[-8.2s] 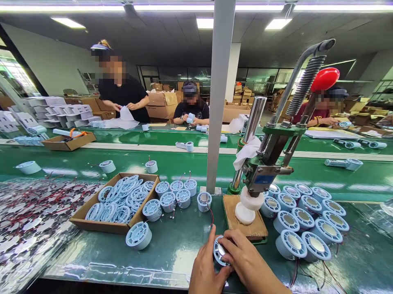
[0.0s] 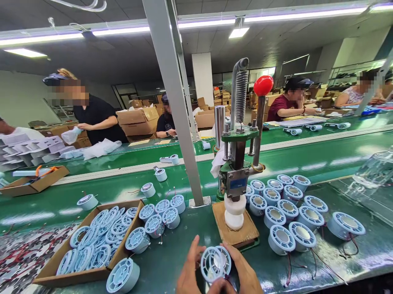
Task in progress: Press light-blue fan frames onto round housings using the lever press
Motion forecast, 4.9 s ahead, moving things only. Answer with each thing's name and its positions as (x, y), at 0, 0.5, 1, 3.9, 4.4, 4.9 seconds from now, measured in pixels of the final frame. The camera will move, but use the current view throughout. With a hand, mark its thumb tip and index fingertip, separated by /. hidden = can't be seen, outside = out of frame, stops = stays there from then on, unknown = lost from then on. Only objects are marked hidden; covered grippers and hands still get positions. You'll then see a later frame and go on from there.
light-blue round housing: (219, 265) (221, 263) (210, 236) hidden hidden hidden
light-blue fan frame: (213, 264) (221, 260) (211, 233) hidden hidden hidden
light-blue round housing: (203, 177) (203, 177) (203, 177) hidden hidden (237, 284)
left hand: (210, 274)/(196, 238) (221, 272)/(211, 235) (219, 241)/(210, 222) unknown
right hand: (227, 274)/(223, 248) (229, 270)/(227, 243) (257, 174)/(246, 151) unknown

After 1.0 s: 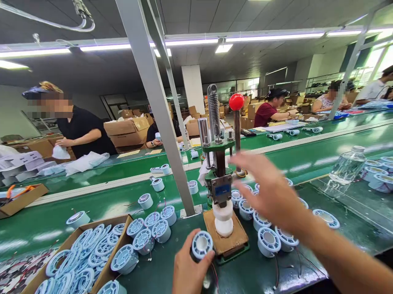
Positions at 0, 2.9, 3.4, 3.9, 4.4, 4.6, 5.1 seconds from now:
light-blue round housing: (193, 187) hidden hidden outside (210, 282) stops
light-blue fan frame: hidden hidden hidden (190, 284) (184, 276) (191, 275) (207, 277)

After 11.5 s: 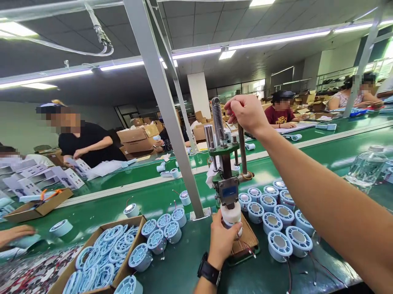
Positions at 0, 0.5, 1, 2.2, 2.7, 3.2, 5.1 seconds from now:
light-blue round housing: (185, 197) (185, 197) (171, 188) (209, 248) (202, 246) (209, 258) (218, 219)
light-blue fan frame: hidden hidden hidden hidden hidden (190, 285) (218, 218)
left hand: (241, 223)/(234, 208) (182, 188)/(181, 183) (174, 191)/(170, 189) (135, 233)/(130, 234) (127, 229)/(123, 233) (184, 279)/(188, 274) (224, 223)/(216, 208)

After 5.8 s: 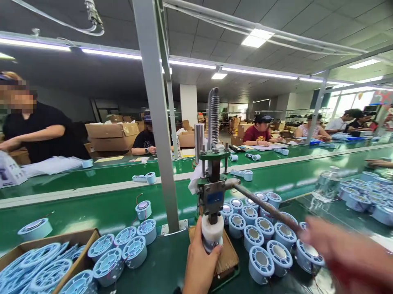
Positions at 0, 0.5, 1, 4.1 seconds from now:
light-blue round housing: (212, 240) (211, 245) (211, 249) hidden
light-blue round housing: (144, 210) (144, 210) (144, 210) outside
left hand: (216, 248)/(201, 219) (219, 254)/(210, 229) (150, 186)/(151, 180) unknown

